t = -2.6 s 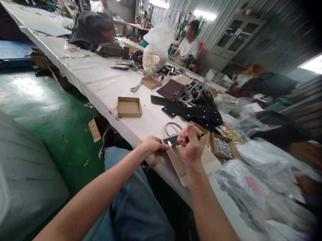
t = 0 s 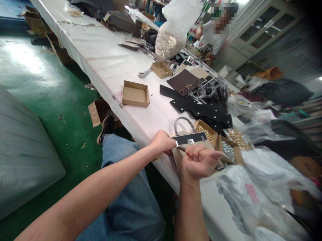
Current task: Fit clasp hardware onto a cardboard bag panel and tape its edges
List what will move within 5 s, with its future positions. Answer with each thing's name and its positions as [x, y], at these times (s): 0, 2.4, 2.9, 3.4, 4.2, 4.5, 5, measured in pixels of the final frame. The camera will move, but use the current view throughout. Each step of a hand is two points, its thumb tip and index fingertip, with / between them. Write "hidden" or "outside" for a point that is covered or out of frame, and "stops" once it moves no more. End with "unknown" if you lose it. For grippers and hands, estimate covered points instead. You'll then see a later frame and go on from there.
beige bag panel with handle and clasp: [194, 153] [198, 160] [199, 159] [198, 161] [197, 161] [201, 161] [199, 163]
long black metal hand tool: [198, 154] [180, 128] [189, 142] [209, 148] [193, 147] [195, 145] [193, 144]
right hand: [222, 152]/[201, 161] [175, 110]/[175, 123] [188, 125]/[183, 140] [220, 130]/[210, 148] [195, 129]/[188, 146] [198, 129]/[190, 144] [195, 123]/[189, 141]

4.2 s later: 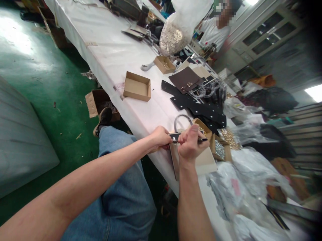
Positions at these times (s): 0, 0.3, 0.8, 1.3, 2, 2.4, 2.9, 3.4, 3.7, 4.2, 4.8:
beige bag panel with handle and clasp: [193, 155] [196, 156] [194, 158] [197, 157] [196, 163] [197, 160] [198, 152] [191, 150] [191, 148] [193, 153] [192, 155]
long black metal hand tool: [192, 141] [194, 139] [192, 138] [193, 140] [204, 164] [197, 167] [195, 164] [195, 156] [197, 158] [185, 162] [212, 161]
left hand: [174, 144]/[173, 142] [174, 144]/[173, 142] [173, 144]/[173, 143] [173, 144]/[173, 143] [185, 154]/[188, 153] [186, 158]/[192, 149] [183, 157]/[188, 148] [180, 154]/[176, 141] [178, 154]/[178, 144] [181, 148]/[182, 144] [180, 145]/[180, 145]
right hand: [197, 124]/[187, 141] [199, 124]/[189, 139] [197, 119]/[189, 136] [198, 122]/[188, 137] [194, 156]/[194, 155] [181, 165]/[193, 150] [187, 159]/[187, 149] [186, 152]/[183, 149] [187, 152]/[186, 146] [172, 157]/[183, 144] [199, 151]/[195, 155]

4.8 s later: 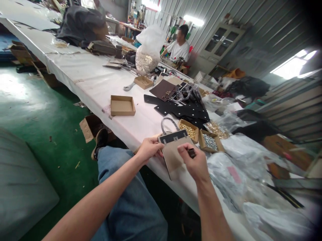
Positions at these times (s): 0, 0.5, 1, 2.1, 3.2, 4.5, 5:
beige bag panel with handle and clasp: [177, 153] [173, 154] [175, 157] [179, 154] [182, 155] [180, 157] [186, 153]
long black metal hand tool: [191, 153] [180, 140] [173, 137] [189, 132] [180, 134] [232, 181] [232, 181]
left hand: [165, 146]/[166, 146] [164, 148]/[166, 147] [161, 148]/[163, 148] [167, 145]/[166, 145] [167, 149]/[165, 148] [171, 148]/[166, 146] [176, 145]/[165, 129]
right hand: [178, 147]/[178, 152] [185, 127]/[181, 143] [178, 120]/[177, 136] [196, 118]/[190, 135] [189, 119]/[184, 135] [189, 138]/[190, 137] [202, 137]/[196, 129]

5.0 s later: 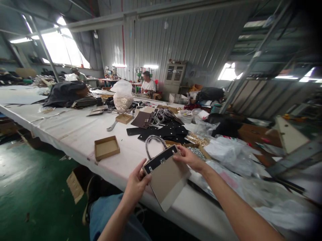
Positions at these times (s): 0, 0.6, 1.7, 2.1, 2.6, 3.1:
beige bag panel with handle and clasp: [168, 177] [176, 180] [177, 204] [168, 199] [163, 191] [157, 181]
small brass-colored tool: hidden hidden [214, 194] [191, 173] [178, 161] [176, 161]
left hand: [154, 174]/[146, 159] [149, 187]/[155, 179] [138, 207]/[144, 206] [140, 182]/[138, 185] [143, 171]/[138, 174] [138, 167]/[137, 166]
right hand: [175, 157]/[171, 150] [197, 175]/[197, 168] [223, 213]/[229, 224] [183, 180]/[179, 162] [169, 167]/[169, 161] [169, 167]/[176, 158]

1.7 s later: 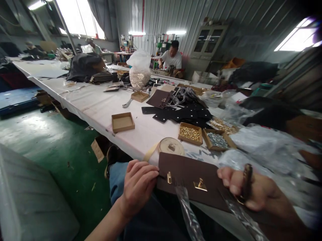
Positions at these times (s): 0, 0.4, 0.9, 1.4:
beige bag panel with handle and clasp: [196, 182] [183, 176] [176, 168] [172, 158]
small brass-colored tool: [246, 183] [215, 157] [197, 143] [195, 144]
left hand: [153, 175]/[160, 176] [156, 156]/[153, 157] [158, 147]/[153, 149] [153, 143]/[152, 142]
right hand: [255, 203]/[259, 214] [204, 162]/[201, 144] [186, 148]/[186, 142] [187, 148]/[196, 140]

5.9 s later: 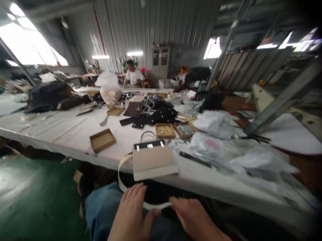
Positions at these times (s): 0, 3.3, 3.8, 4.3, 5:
cream tape roll with loose strip: [153, 206] [145, 185] [171, 212] [154, 214] [170, 202]
left hand: [150, 212]/[148, 194] [148, 181]/[147, 183] [133, 180]/[136, 179] unknown

